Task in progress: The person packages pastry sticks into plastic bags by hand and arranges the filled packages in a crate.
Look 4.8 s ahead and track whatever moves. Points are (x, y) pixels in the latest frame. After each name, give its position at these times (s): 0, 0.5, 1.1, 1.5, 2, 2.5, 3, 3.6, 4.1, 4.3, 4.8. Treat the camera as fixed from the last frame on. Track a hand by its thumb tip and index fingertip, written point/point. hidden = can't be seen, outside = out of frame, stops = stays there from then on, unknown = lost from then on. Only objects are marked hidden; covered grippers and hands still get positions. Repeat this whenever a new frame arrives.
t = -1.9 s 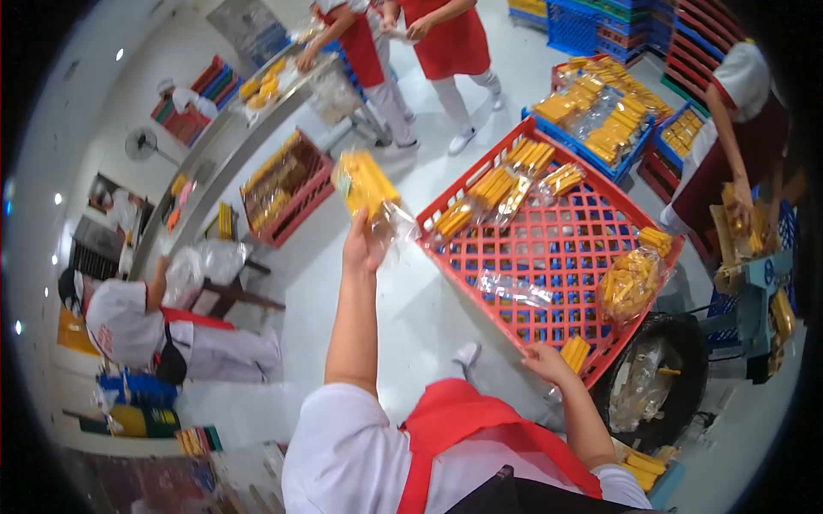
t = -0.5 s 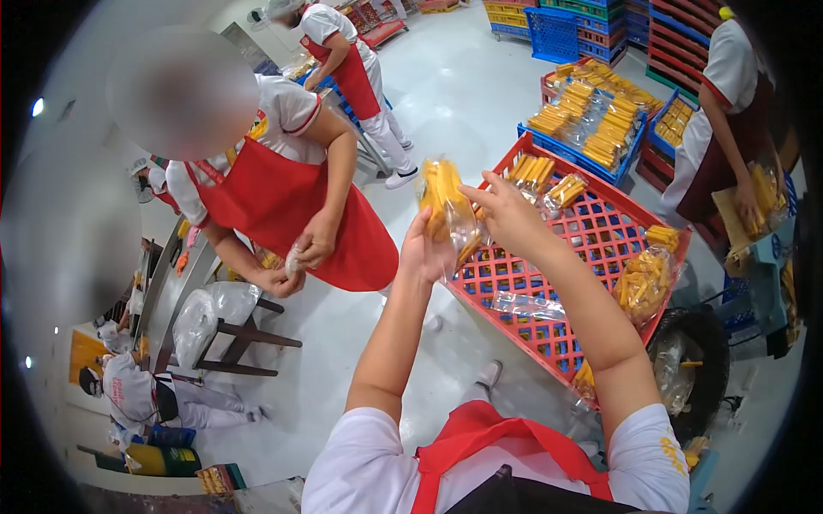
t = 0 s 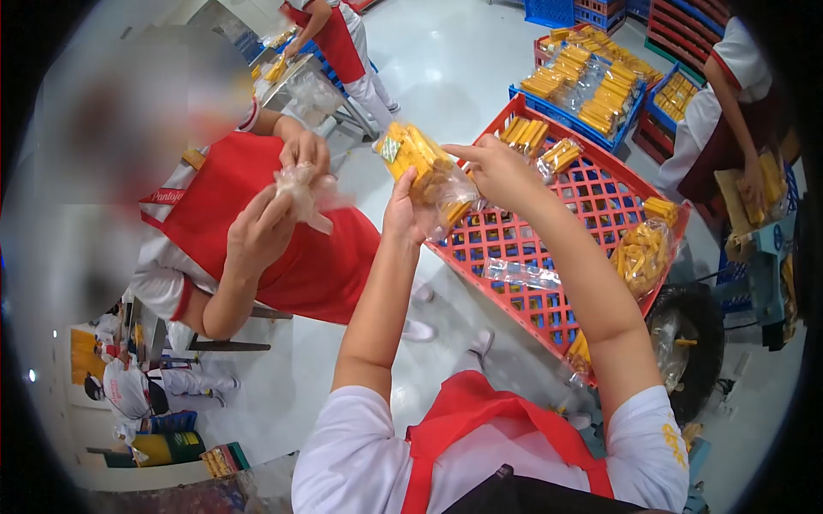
clear bag of yellow pastry sticks: (422, 167) (405, 177) (383, 187) (345, 169) (381, 149) (417, 161) (419, 156) (410, 157) (413, 140) (424, 128) (360, 71)
left hand: (412, 166)/(433, 160) (401, 191)/(416, 183) (381, 196)/(395, 187) (334, 169)/(348, 162) (377, 150)/(378, 143) (405, 167)/(409, 158) (402, 165)/(415, 157) (400, 159)/(419, 152) (414, 140)/(429, 135) (420, 128)/(431, 126) (461, 200)/(463, 201)
right hand: (478, 168)/(450, 148) (432, 173)/(413, 167) (433, 187)/(406, 179) (452, 206)/(439, 193) (463, 180)/(445, 162) (421, 135)/(409, 128) (430, 142)/(414, 130) (473, 180)/(463, 165) (536, 312)/(535, 307) (539, 328)/(540, 326) (530, 342)/(532, 337)

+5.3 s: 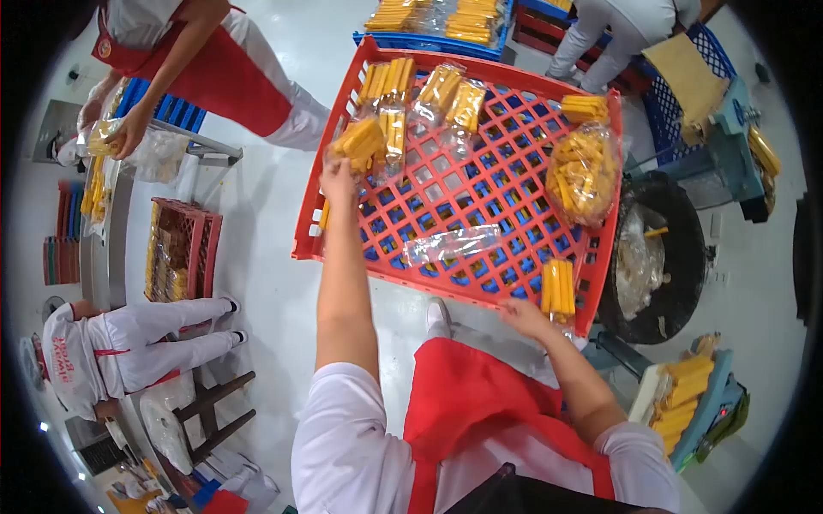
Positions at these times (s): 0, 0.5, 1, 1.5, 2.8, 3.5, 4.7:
clear bag of yellow pastry sticks: (359, 141) (544, 374) (609, 314) (733, 268) (667, 302) (643, 291) (532, 282)
left hand: (348, 160)/(349, 160) (566, 347)/(570, 311) (643, 496)/(677, 304) unknown
right hand: (500, 320)/(498, 304) (619, 390)/(553, 346) (724, 418)/(724, 339) (730, 418)/(769, 366) (728, 281)/(711, 284) (716, 278)/(690, 271) (560, 301)/(553, 296)

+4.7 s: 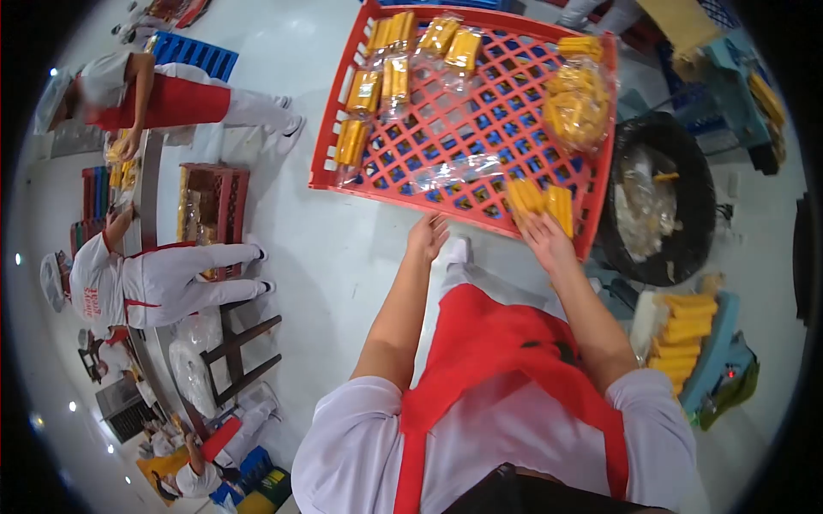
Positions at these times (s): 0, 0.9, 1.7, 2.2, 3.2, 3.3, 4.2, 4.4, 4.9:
clear bag of yellow pastry sticks: (351, 143) (365, 134) (626, 133) (679, 241) (613, 224) (586, 206) (583, 302) (598, 321) (617, 355)
left hand: (429, 211)/(438, 211) (368, 155)/(350, 146) (569, 156)/(471, 41) (624, 286)/(573, 122) (501, 178)/(574, 165) (491, 147)/(524, 121) (514, 336)/(527, 183) (517, 344)/(528, 192) (483, 333)/(520, 183)
right hand: (546, 214)/(540, 211) (537, 254)/(521, 264) (658, 275)/(664, 119) (724, 303)/(695, 196) (750, 217)/(722, 189) (734, 282)/(706, 232) (653, 339)/(665, 308) (668, 360)/(678, 331) (707, 391)/(721, 380)

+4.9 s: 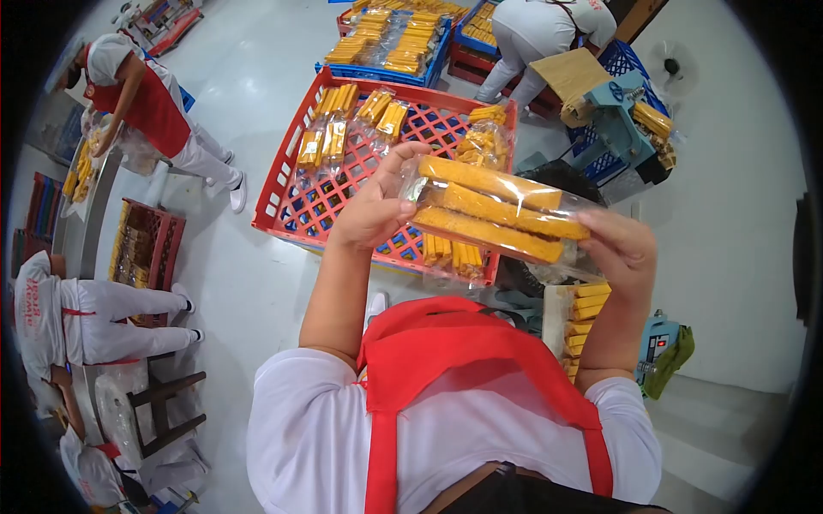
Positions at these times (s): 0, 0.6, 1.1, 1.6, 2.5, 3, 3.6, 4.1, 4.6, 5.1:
clear bag of yellow pastry sticks: (495, 209) (514, 206) (526, 210) (520, 213) (522, 225) (523, 230) (528, 230) (524, 201) (529, 218) (527, 206)
left hand: (413, 206)/(426, 145) (450, 238)/(463, 149) (450, 198)/(461, 163) (463, 176)/(474, 168) (464, 172)/(481, 169) (486, 169)/(510, 191) (478, 202)/(492, 171) (465, 206)/(470, 144) (478, 240)/(473, 137) (479, 193)/(479, 128)
right hand: (585, 239)/(583, 217) (603, 233)/(601, 205) (622, 233)/(613, 207) (614, 236)/(608, 208) (624, 281)/(634, 257) (588, 271)/(585, 234) (580, 260)/(579, 230) (630, 251)/(633, 227) (604, 277)/(610, 260) (605, 260)/(600, 223)

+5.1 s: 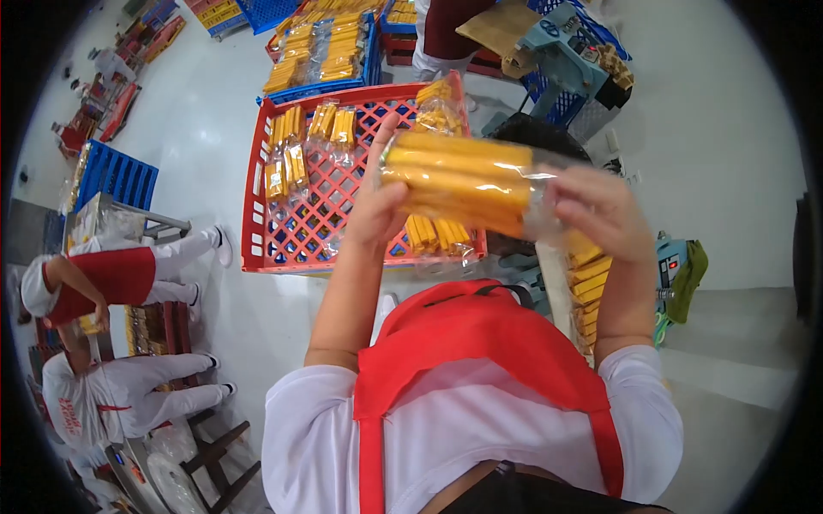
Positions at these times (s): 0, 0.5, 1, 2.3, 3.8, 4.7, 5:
clear bag of yellow pastry sticks: (460, 182) (517, 186) (543, 193) (481, 133) (413, 269) (459, 195) (459, 195)
left hand: (405, 188)/(396, 120) (524, 216)/(502, 129) (561, 159)/(580, 171) (463, 113)/(483, 105) (400, 242)/(421, 242) (348, 159)/(352, 166) (332, 133)/(329, 135)
right hand: (563, 212)/(543, 174) (554, 141)/(554, 139) (585, 154)/(565, 146) (521, 110)/(502, 90) (448, 215)/(457, 227) (462, 223)/(458, 226) (455, 221)/(452, 223)

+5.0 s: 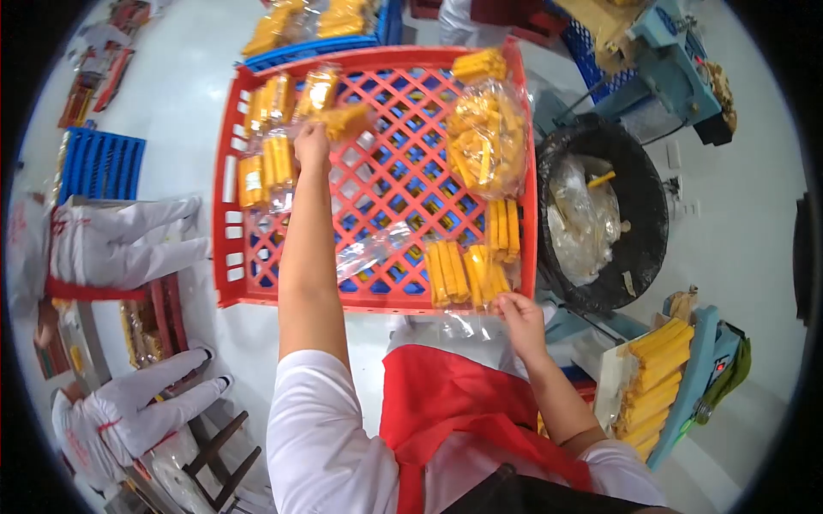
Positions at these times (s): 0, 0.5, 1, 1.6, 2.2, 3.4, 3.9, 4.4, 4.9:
clear bag of yellow pastry sticks: (342, 122) (401, 471) (694, 439) hidden (646, 482) (628, 344) (633, 288) (656, 405) (638, 411)
right hand: (502, 300)/(496, 296) (551, 394)/(418, 402) (634, 478)/(604, 405) unknown

